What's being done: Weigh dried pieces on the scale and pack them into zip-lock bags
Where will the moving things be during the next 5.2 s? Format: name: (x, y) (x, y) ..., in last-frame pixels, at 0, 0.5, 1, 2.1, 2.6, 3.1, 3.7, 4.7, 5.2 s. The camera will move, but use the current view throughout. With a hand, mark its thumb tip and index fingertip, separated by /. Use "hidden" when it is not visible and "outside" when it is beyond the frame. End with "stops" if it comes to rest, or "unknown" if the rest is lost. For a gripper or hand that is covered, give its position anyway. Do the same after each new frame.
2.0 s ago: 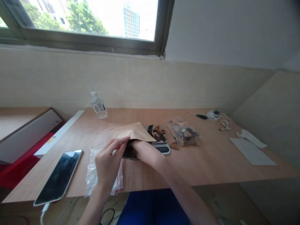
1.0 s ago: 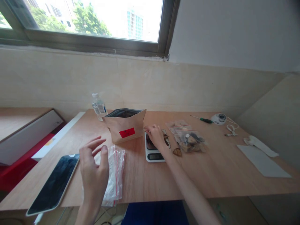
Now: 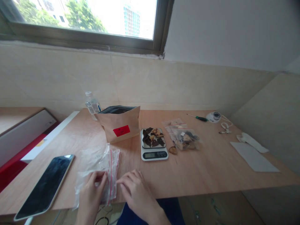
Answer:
clear zip-lock bag with red seal: (100, 169) (125, 160) (121, 164) (135, 154) (138, 154) (135, 155) (140, 154) (138, 149) (134, 151)
bunch of dark and tan dried pieces: (153, 137) (153, 137) (153, 137) (152, 136) (150, 137) (152, 135) (146, 137) (153, 132) (134, 151)
left hand: (108, 173)/(105, 177) (120, 180)/(119, 182) (118, 174)/(116, 182) (134, 160)/(134, 167) (134, 158)/(134, 165) (132, 158)/(132, 166) (140, 153)/(138, 158) (134, 153)/(134, 159) (128, 154)/(129, 159)
right hand: (123, 186)/(115, 186) (130, 169)/(126, 180) (156, 154)/(153, 152) (166, 139)/(162, 136) (151, 136)/(145, 131) (150, 140)/(148, 139) (144, 136)/(143, 137) (157, 132)/(155, 129) (129, 145)/(126, 133)

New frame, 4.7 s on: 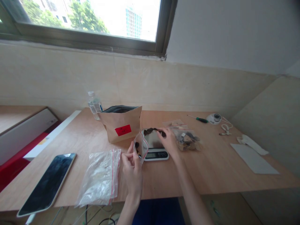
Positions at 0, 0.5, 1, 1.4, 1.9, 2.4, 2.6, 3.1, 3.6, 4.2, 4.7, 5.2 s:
clear zip-lock bag with red seal: (140, 148) (135, 150) (134, 148) (133, 148) (124, 152) (123, 153) (131, 156) (140, 164) (150, 156) (154, 159) stops
bunch of dark and tan dried pieces: (154, 132) (136, 150) (135, 149) (134, 149) (126, 153) (125, 152) (133, 157) (144, 164) (150, 155) (154, 162) stops
left hand: (135, 152)/(135, 158) (130, 153)/(131, 158) (128, 153)/(129, 157) (128, 153)/(129, 157) (115, 157)/(116, 162) (111, 159)/(113, 164) (120, 159)/(122, 165) (132, 153)/(126, 159) (140, 156)/(142, 148) (140, 153)/(140, 150) (141, 151)/(142, 151) (141, 151)/(142, 151)
right hand: (158, 132)/(156, 130) (131, 144)/(128, 132) (149, 131)/(147, 129) (146, 126)/(144, 127) (147, 128)/(141, 126) (138, 147)/(131, 147) (146, 134)/(141, 131) (156, 155)/(151, 142) (158, 149)/(155, 149) (169, 150)/(167, 149) (172, 150)/(168, 150) (172, 149)/(168, 149)

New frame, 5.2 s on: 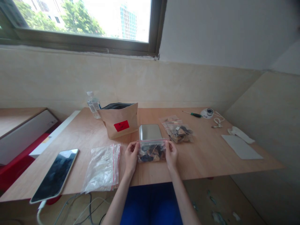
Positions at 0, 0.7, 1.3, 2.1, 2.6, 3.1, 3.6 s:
clear zip-lock bag with red seal: (152, 151) (150, 153) (146, 157) (149, 158) (161, 155) (187, 142) (189, 141)
bunch of dark and tan dried pieces: (152, 153) (150, 155) (147, 159) (149, 159) (162, 157) (188, 145) (190, 143)
left hand: (139, 144)/(140, 145) (140, 145)/(142, 145) (145, 150)/(145, 150) (143, 148)/(143, 150) (147, 145)/(151, 147) (136, 141)/(141, 143) (101, 103)/(98, 95)
right hand: (167, 142)/(164, 142) (163, 143)/(162, 144) (148, 147)/(148, 149) (157, 149)/(157, 151) (175, 143)/(172, 146) (178, 144)/(180, 135) (168, 146)/(165, 144)

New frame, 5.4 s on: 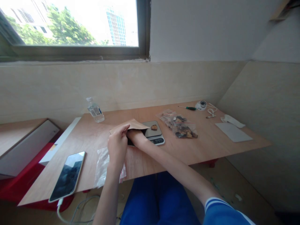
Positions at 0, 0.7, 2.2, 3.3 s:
brown paper pouch with red label: (130, 129) (131, 127) (131, 130) (127, 125)
left hand: (124, 132)/(130, 125) (122, 126)/(126, 121) (129, 131)/(129, 127) (121, 120)/(122, 120)

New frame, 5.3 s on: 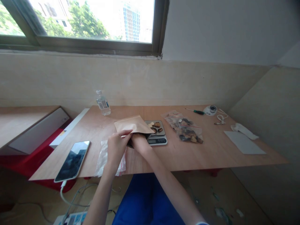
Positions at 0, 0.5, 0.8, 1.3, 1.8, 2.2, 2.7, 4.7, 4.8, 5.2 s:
brown paper pouch with red label: (133, 128) (135, 128) (134, 128) (133, 128) (131, 125) (131, 122) (130, 122) (132, 124) stops
curled brown dried piece: hidden hidden hidden hidden hidden (128, 158) (141, 152) hidden hidden hidden
left hand: (131, 133)/(133, 131) (132, 132)/(133, 129) (129, 131)/(131, 128) (127, 131)/(128, 129) (124, 126)/(124, 123) (126, 122)/(127, 120) (123, 122)/(123, 120) (129, 130)/(130, 127) (129, 130)/(130, 127) (126, 128)/(127, 125)

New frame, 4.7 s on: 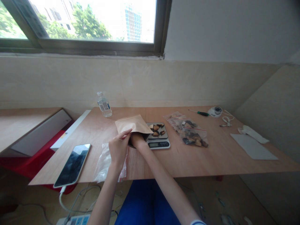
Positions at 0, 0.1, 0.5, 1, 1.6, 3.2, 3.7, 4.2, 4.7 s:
brown paper pouch with red label: (133, 128) (133, 127) (133, 128) (132, 128) (134, 128) (134, 129) (132, 127) (128, 117) (127, 114)
dark dried piece: hidden hidden (149, 133) (161, 130) hidden hidden hidden hidden hidden
left hand: (130, 133)/(131, 130) (130, 133)/(132, 130) (127, 131)/(128, 128) (125, 130)/(126, 127) (129, 134)/(130, 130) (129, 135)/(130, 132) (125, 130)/(126, 128) (118, 107)/(114, 103) (123, 153)/(121, 150)

